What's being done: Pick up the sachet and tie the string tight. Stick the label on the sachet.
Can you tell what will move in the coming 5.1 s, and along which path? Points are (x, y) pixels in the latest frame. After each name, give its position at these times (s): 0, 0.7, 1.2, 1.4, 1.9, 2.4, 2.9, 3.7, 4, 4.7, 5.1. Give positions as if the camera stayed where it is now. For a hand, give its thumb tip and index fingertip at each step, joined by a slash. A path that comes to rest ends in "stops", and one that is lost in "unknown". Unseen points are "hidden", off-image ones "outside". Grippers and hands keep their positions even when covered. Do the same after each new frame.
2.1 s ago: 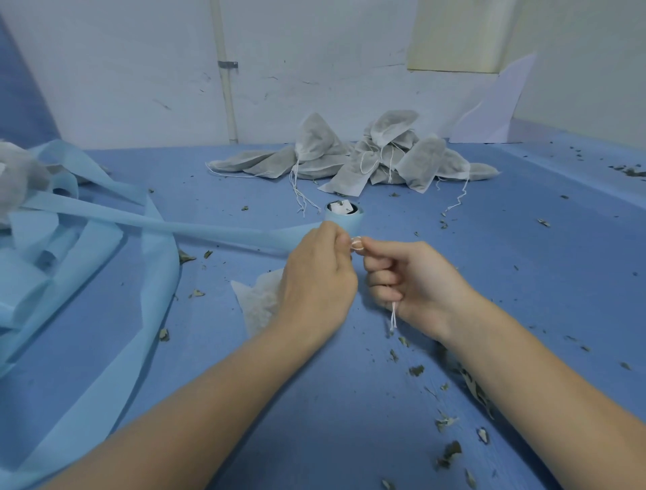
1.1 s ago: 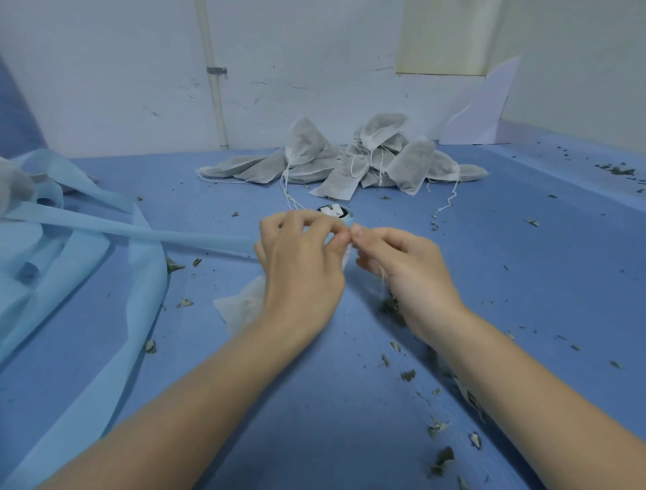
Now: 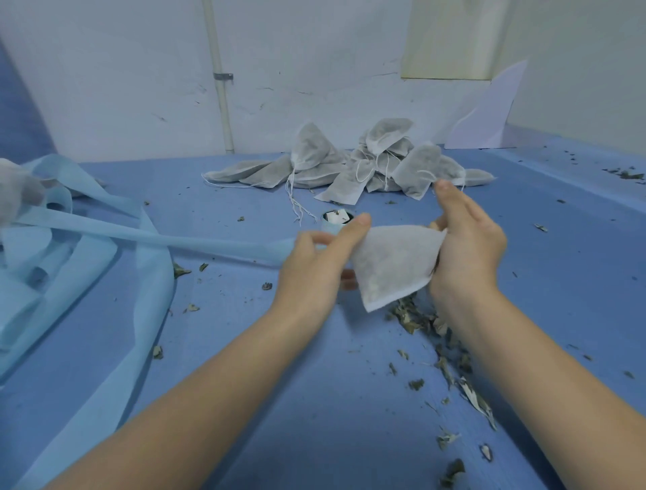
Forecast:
white drawstring sachet: (394, 263) (359, 261) (350, 254) (336, 217) (323, 178) (366, 192) (368, 195) (368, 197) (372, 184) (406, 197) (408, 201)
label roll with blue backing strip: (338, 220) (338, 220) (338, 220) (336, 221) (333, 222) (369, 227) (373, 234) (369, 236) (369, 219) stops
small white printed label: hidden hidden hidden hidden hidden hidden (375, 235) (368, 249) (386, 218) (411, 197) (414, 200)
left hand: (365, 216)/(357, 236) (340, 223)/(361, 235) (348, 234)/(352, 238) (325, 201)/(329, 212) (307, 163)/(303, 167) (351, 170)/(337, 181) (352, 174)/(336, 184) (353, 175)/(336, 182) (364, 168)/(344, 186) (409, 173)/(404, 192) (416, 216)/(408, 195)
right hand: (436, 180)/(434, 189) (365, 227)/(371, 229) (370, 228)/(362, 218) (381, 186)/(365, 187) (326, 243)/(330, 208) (345, 238)/(360, 226) (370, 241)/(380, 224) (355, 254)/(371, 252) (374, 228)/(393, 220) (399, 199)/(424, 187) (412, 174)/(414, 178)

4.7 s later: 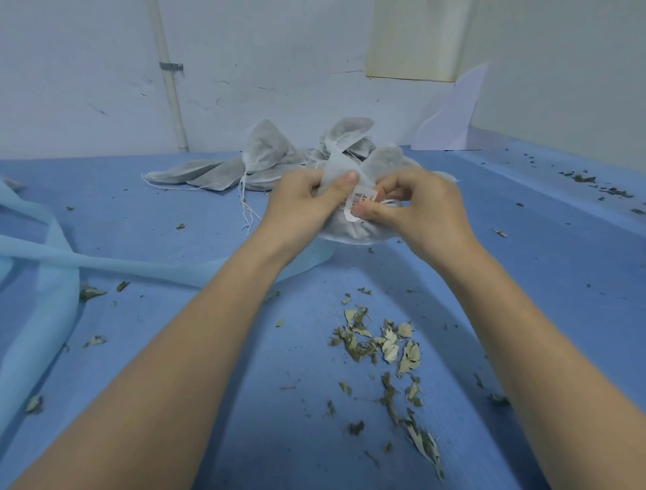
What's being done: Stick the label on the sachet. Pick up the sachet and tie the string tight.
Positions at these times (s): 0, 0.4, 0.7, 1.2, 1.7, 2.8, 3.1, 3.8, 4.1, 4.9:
white drawstring sachet: (355, 204) (357, 209) (329, 208) (95, 94) hidden hidden hidden hidden hidden hidden
white drawstring sachet: (266, 145) (266, 145) (266, 145) (266, 145) (266, 145) (275, 169) (297, 176) (175, 257) (178, 295) (195, 313)
small white printed label: (360, 204) (363, 208) (331, 189) (91, 72) hidden hidden hidden hidden hidden hidden
left hand: (357, 178)/(354, 198) (366, 226)/(358, 202) (339, 204)/(335, 196) (210, 149)/(240, 177) (237, 145)/(255, 161) (276, 129)/(274, 137) (301, 132)/(303, 121) (303, 241)/(303, 212) (320, 245)/(301, 235) (297, 245)/(297, 251)
right hand: (347, 207)/(373, 193) (360, 179)/(363, 183) (336, 197)/(341, 168) (173, 92)/(200, 86) (228, 124)/(214, 136) (274, 134)/(269, 167) (305, 131)/(305, 136) (313, 226)/(333, 234) (311, 247)/(305, 249) (331, 252)/(302, 228)

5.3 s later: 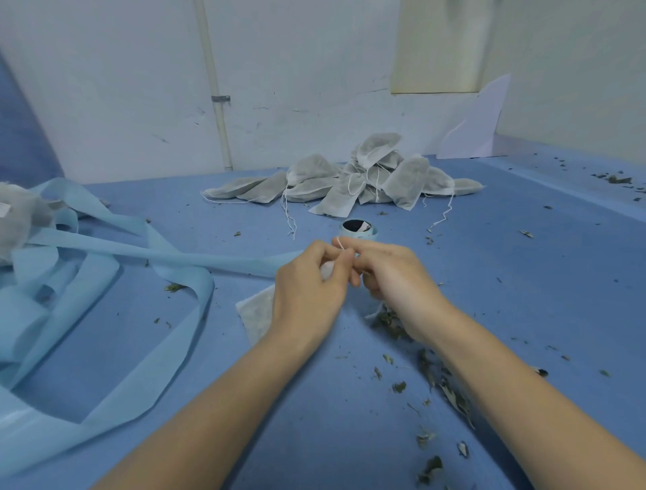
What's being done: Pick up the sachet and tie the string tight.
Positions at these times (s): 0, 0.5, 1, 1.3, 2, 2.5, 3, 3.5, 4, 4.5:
white drawstring sachet: (259, 309) (251, 314) (249, 312) (247, 316) (249, 319) (247, 318) (294, 310) (351, 337) (375, 279) (338, 267)
left hand: (346, 249)/(348, 266) (326, 242)/(339, 252) (343, 252)/(353, 263) (334, 249)/(338, 262) (342, 250)/(347, 243) (328, 258)/(327, 264) (332, 237)/(339, 246) (308, 221)/(312, 225) (372, 247)/(365, 266) (332, 223)/(343, 241)
right hand: (354, 257)/(328, 237) (340, 256)/(349, 262) (349, 250)/(357, 265) (347, 254)/(344, 265) (351, 254)/(351, 259) (345, 257)/(343, 269) (341, 242)/(344, 256) (339, 233)/(338, 236) (420, 209)/(421, 215) (347, 242)/(349, 240)

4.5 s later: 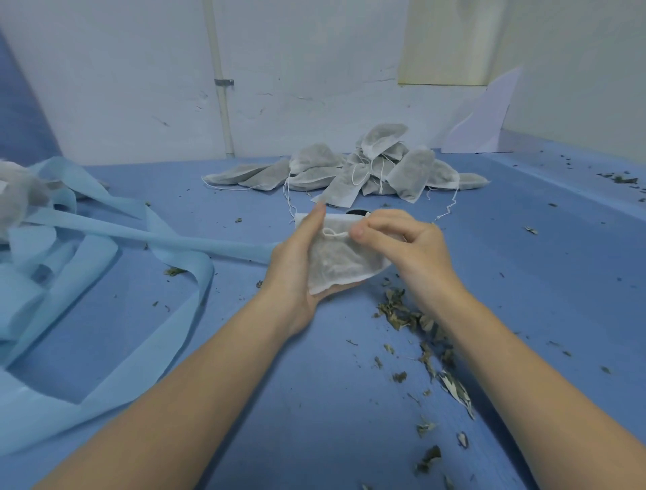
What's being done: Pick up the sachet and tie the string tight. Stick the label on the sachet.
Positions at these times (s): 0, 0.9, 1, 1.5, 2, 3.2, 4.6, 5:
white drawstring sachet: (341, 255) (328, 188) (332, 185) (352, 190) (351, 191) (356, 185) (373, 197) (269, 111)
label roll with blue backing strip: (357, 214) (362, 223) (362, 223) (365, 231) (363, 234) (361, 225) stops
small white printed label: hidden hidden hidden hidden (365, 242) (371, 219) (366, 188) (273, 101)
left hand: (336, 209)/(347, 229) (315, 181)/(311, 183) (318, 176)/(312, 178) (340, 173)/(327, 176) (340, 177)/(324, 181) (351, 172)/(341, 169) (360, 175)/(365, 179) (270, 154)/(288, 165)
right hand: (351, 230)/(353, 228) (369, 242)/(379, 217) (361, 241)/(377, 207) (343, 239)/(371, 215) (364, 246)/(365, 224) (364, 221)/(376, 217) (372, 192)/(410, 157) (282, 114)/(295, 114)

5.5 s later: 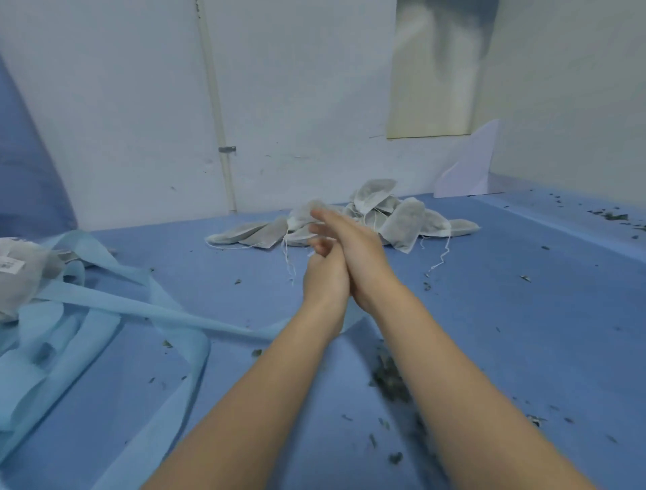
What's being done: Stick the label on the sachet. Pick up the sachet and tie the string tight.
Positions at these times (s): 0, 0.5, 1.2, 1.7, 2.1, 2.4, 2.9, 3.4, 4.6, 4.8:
white drawstring sachet: (435, 223) (435, 223) (436, 225) (447, 252) (454, 261) (453, 253) (362, 314) (359, 321) (397, 298) (401, 299)
left hand: (355, 237)/(359, 249) (430, 260)/(425, 255) (452, 261)/(447, 271) (489, 313)/(482, 327) (477, 270)/(469, 225) (490, 263)/(479, 259) (471, 257)/(459, 282) (428, 252)/(426, 259) (400, 248)/(418, 257) (413, 254)/(432, 265)
right hand: (314, 212)/(308, 219) (481, 252)/(476, 247) (473, 273)/(471, 277) (475, 269)/(466, 274) (484, 251)/(481, 266) (499, 245)/(504, 253) (479, 248)/(496, 268) (446, 263)/(428, 239) (417, 264)/(410, 269) (419, 269)/(413, 276)

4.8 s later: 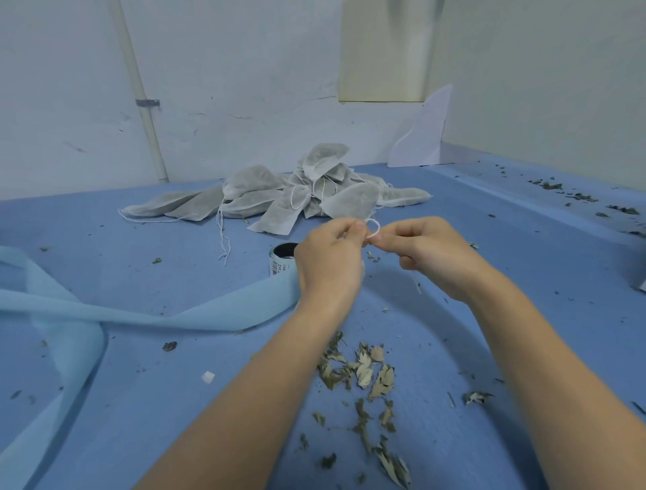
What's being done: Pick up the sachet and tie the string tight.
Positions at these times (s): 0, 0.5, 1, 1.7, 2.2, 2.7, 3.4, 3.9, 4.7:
white drawstring sachet: (348, 273) (302, 307) (305, 307) (332, 288) (350, 281) (362, 272) (398, 316) (387, 273) (361, 258)
left hand: (358, 220)/(378, 233) (377, 231)/(375, 236) (360, 230)/(374, 247) (375, 234)/(370, 237) (371, 232)/(371, 240) (360, 210)/(370, 220) (332, 192)/(346, 203) (401, 234)/(369, 254) (364, 230)/(360, 239)
right hand: (363, 237)/(357, 246) (382, 236)/(385, 245) (380, 240)/(378, 247) (379, 235)/(389, 238) (378, 236)/(380, 241) (372, 215)/(361, 231) (366, 213)/(368, 213) (425, 209)/(447, 242) (363, 235)/(361, 236)

